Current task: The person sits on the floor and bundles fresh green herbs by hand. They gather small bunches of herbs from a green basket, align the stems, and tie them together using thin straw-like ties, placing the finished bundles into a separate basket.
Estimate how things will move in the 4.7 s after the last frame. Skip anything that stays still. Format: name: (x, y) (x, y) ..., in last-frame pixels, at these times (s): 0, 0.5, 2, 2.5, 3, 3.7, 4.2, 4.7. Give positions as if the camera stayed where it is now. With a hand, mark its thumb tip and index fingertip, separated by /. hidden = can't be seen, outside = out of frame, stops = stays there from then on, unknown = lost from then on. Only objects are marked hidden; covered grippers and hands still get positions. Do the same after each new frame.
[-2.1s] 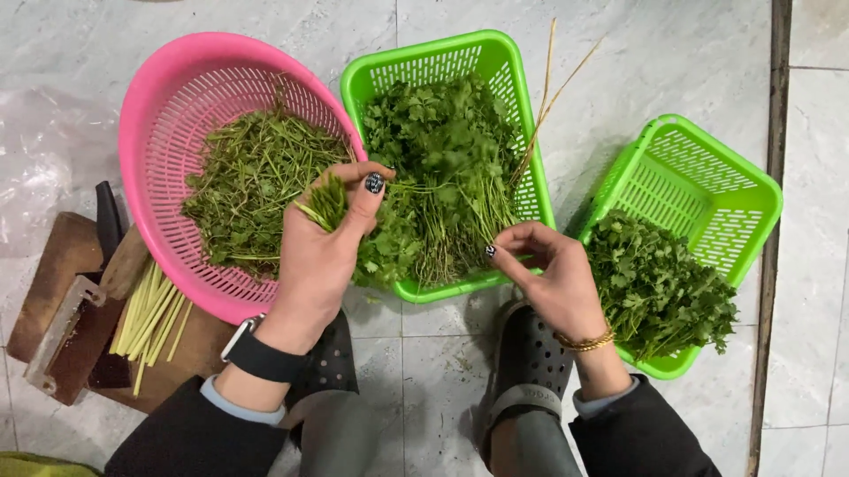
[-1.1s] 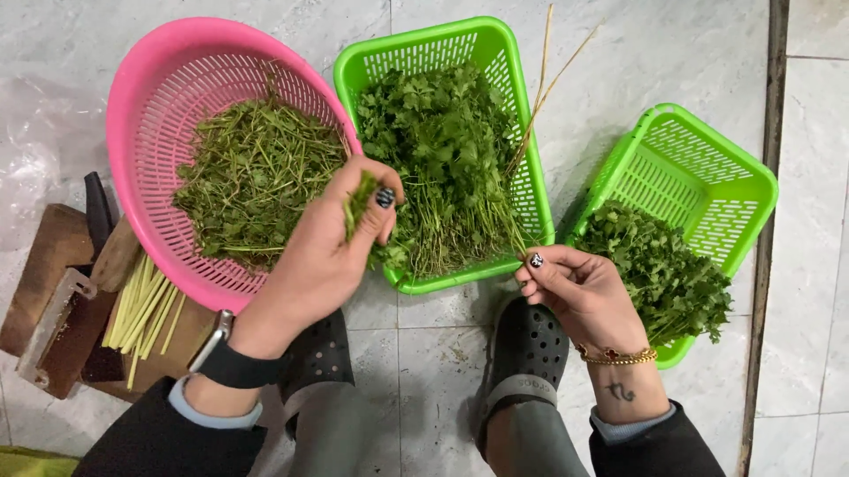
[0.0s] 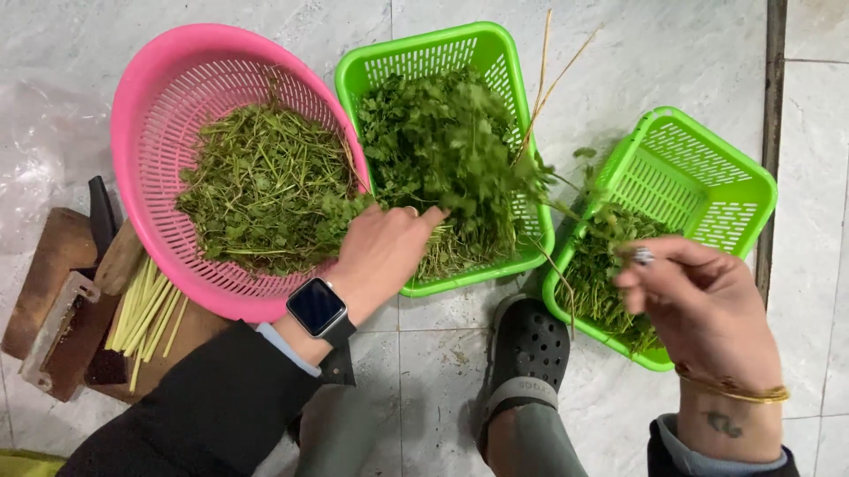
bunch of trimmed cilantro: (348, 221) (387, 215) (371, 197) (407, 213) (397, 223) (384, 212) (387, 201) (397, 231)
cilantro sprig: (550, 199) (553, 205) (760, 132) (567, 209) (511, 237) (512, 243) (503, 274) (503, 263)
left hand: (401, 235)/(440, 209) (442, 246)/(495, 202) (436, 239)/(454, 229) (487, 233)/(501, 211) (494, 264)/(507, 250) (378, 258)/(443, 232) (460, 234)/(488, 236) (441, 218)/(453, 205)
right hand: (638, 268)/(631, 251) (619, 273)/(610, 253) (837, 257)/(845, 244) (665, 269)/(685, 218) (568, 286)/(595, 251) (565, 283)/(593, 253) (543, 294)/(567, 265) (531, 289)/(558, 261)

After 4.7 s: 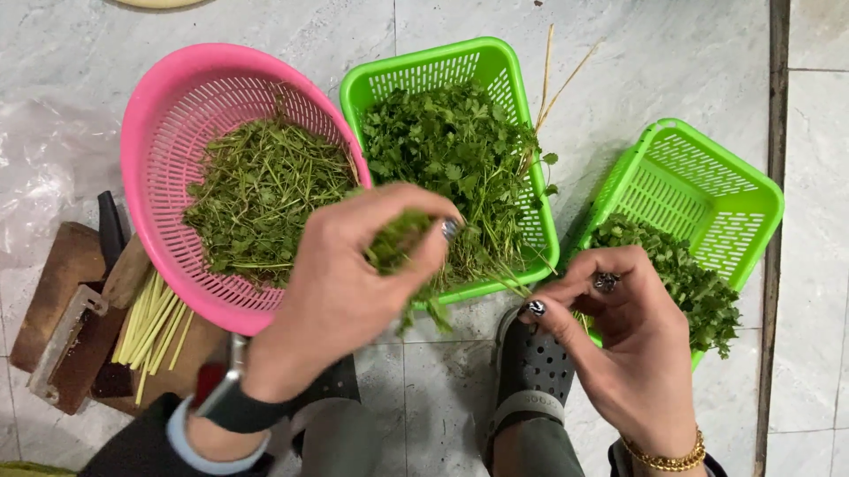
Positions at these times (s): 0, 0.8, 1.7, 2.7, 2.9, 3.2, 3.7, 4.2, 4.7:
bunch of trimmed cilantro: (401, 252) (462, 314) (464, 326) (466, 324) (466, 324) (464, 324) (465, 324) (464, 323) (436, 301)
cilantro sprig: (507, 281) (499, 294) (490, 299) (491, 288) (489, 292) (490, 290) (491, 290) (490, 291) (490, 301)
left hand: (445, 239)/(456, 226) (486, 298)/(499, 297) (485, 302)/(492, 295) (478, 297)/(489, 285) (481, 298)/(486, 276) (479, 297)/(468, 256) (476, 294)/(479, 261) (475, 297)/(460, 254) (465, 320)/(483, 293)
right hand: (536, 307)/(562, 279) (514, 300)/(522, 254) (500, 302)/(522, 245) (504, 295)/(499, 282) (500, 301)/(495, 283) (506, 292)/(492, 276) (505, 291)/(496, 281) (505, 295)/(494, 280) (505, 303)/(489, 292)

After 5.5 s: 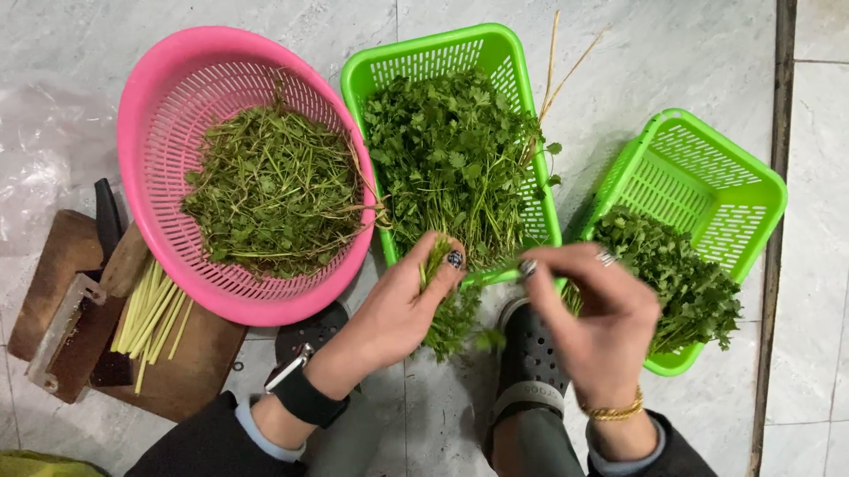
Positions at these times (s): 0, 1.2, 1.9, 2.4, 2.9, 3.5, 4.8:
bunch of trimmed cilantro: (446, 302) (423, 333) (353, 288) (356, 259) (389, 238) (379, 232) (355, 216)
cilantro sprig: hidden (478, 215) (517, 215) (554, 197) (526, 207) (568, 188) (653, 176)
left hand: (458, 271)/(449, 243) (457, 287)/(448, 282) (431, 288)/(454, 246) (414, 262)/(461, 220) (459, 253)/(509, 208) (442, 254)/(480, 207) (427, 226)/(455, 192)
right hand: (525, 269)/(525, 257) (465, 251)/(475, 250) (526, 263)/(514, 250) (609, 262)/(589, 250) (552, 262)/(536, 253) (618, 248)/(602, 231) (733, 240)/(719, 228)

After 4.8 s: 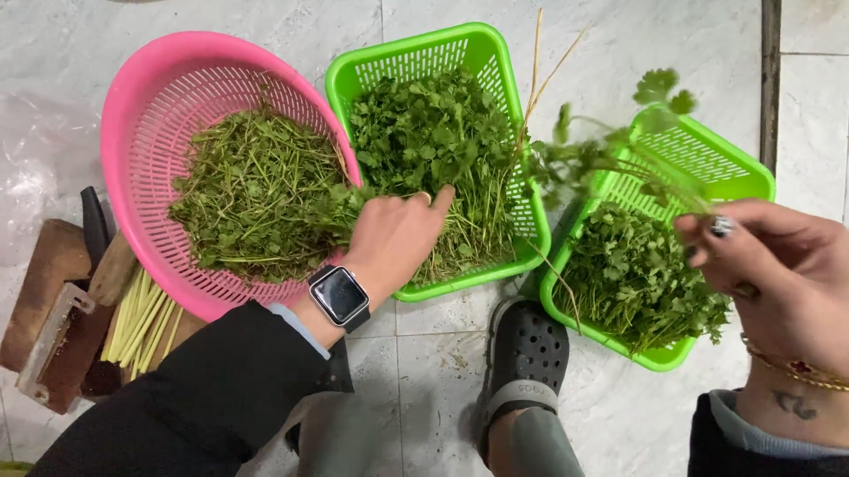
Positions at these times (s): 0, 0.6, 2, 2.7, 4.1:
bunch of trimmed cilantro: (342, 215) (353, 189) (218, 313) (176, 307) (95, 211)
cilantro sprig: (637, 166) (653, 163) (265, 201) (233, 184) (258, 219)
left hand: (415, 223)/(443, 188) (425, 202)/(458, 168) (260, 262)/(277, 266) (218, 267)/(227, 253) (217, 215)/(234, 195)
right hand: (717, 227)/(702, 216) (729, 215)/(713, 224) (331, 277)/(323, 257) (301, 252)/(298, 237) (312, 249)/(305, 232)

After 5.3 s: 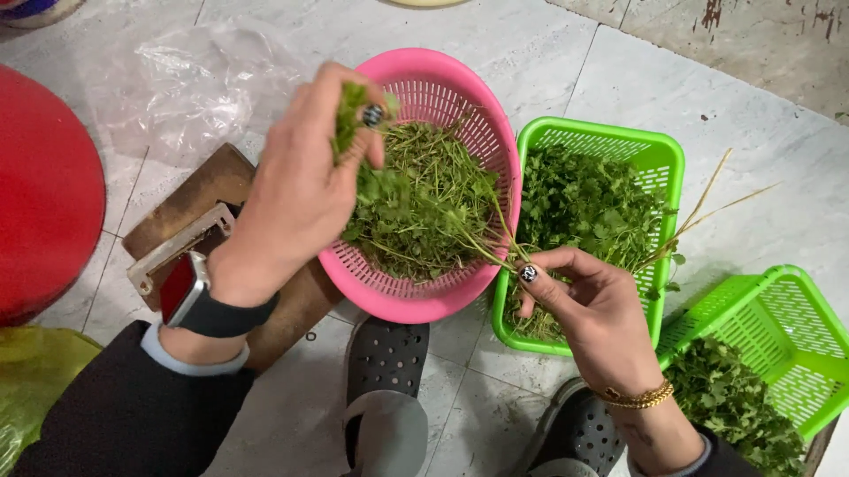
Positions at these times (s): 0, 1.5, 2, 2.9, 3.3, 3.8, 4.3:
bunch of trimmed cilantro: (369, 166) (419, 209) (360, 159) (416, 203) (425, 216) (355, 152) (402, 197)
cilantro sprig: (480, 241) (494, 258) (504, 262) (502, 284) (505, 279) (545, 235) (538, 244)
left hand: (362, 137)/(385, 114) (434, 180)/(443, 169) (373, 127)/(385, 120) (482, 279)/(499, 258) (457, 207)/(472, 202) (367, 113)/(377, 111) (479, 233)/(505, 218)
right hand: (526, 277)/(519, 266) (536, 295)/(529, 287) (549, 296)/(539, 284) (537, 309)/(524, 305) (540, 303)/(531, 299) (587, 269)/(578, 264) (571, 275)/(558, 272)

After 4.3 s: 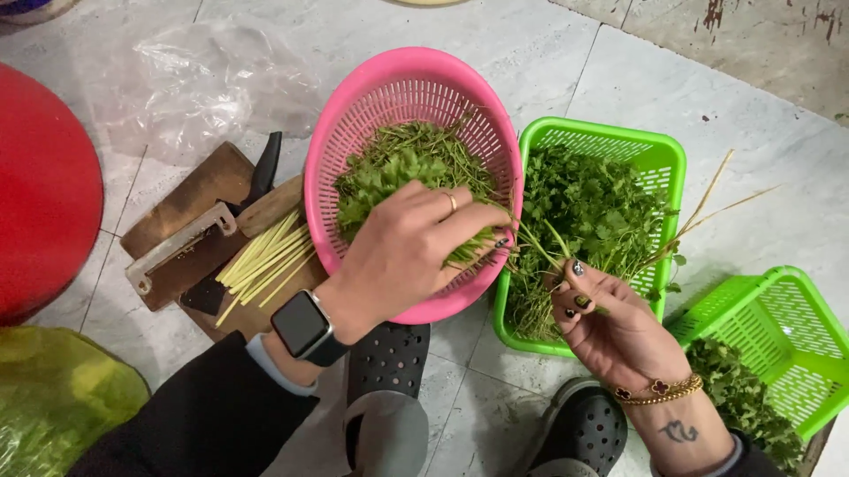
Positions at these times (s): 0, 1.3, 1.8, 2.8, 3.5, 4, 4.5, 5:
bunch of trimmed cilantro: (405, 196) (459, 237) (411, 217) (435, 216) (416, 199) (400, 203) (387, 200) (461, 252)
cilantro sprig: (541, 244) (532, 246) (558, 233) (534, 251) (541, 246) (526, 257) (464, 225) hidden
left hand: (483, 232)/(509, 217) (495, 239)/(503, 228) (425, 168)/(433, 161) (497, 272)/(517, 248) (413, 209)/(446, 189) (462, 250)/(484, 235) (388, 155)/(396, 148) (481, 225)/(477, 216)
right hand: (573, 275)/(560, 271) (555, 278)/(549, 275) (588, 257)/(570, 258) (551, 284)/(543, 278) (563, 278)/(554, 272) (553, 288)/(543, 282) (496, 242)/(490, 211) (651, 298)/(646, 304)

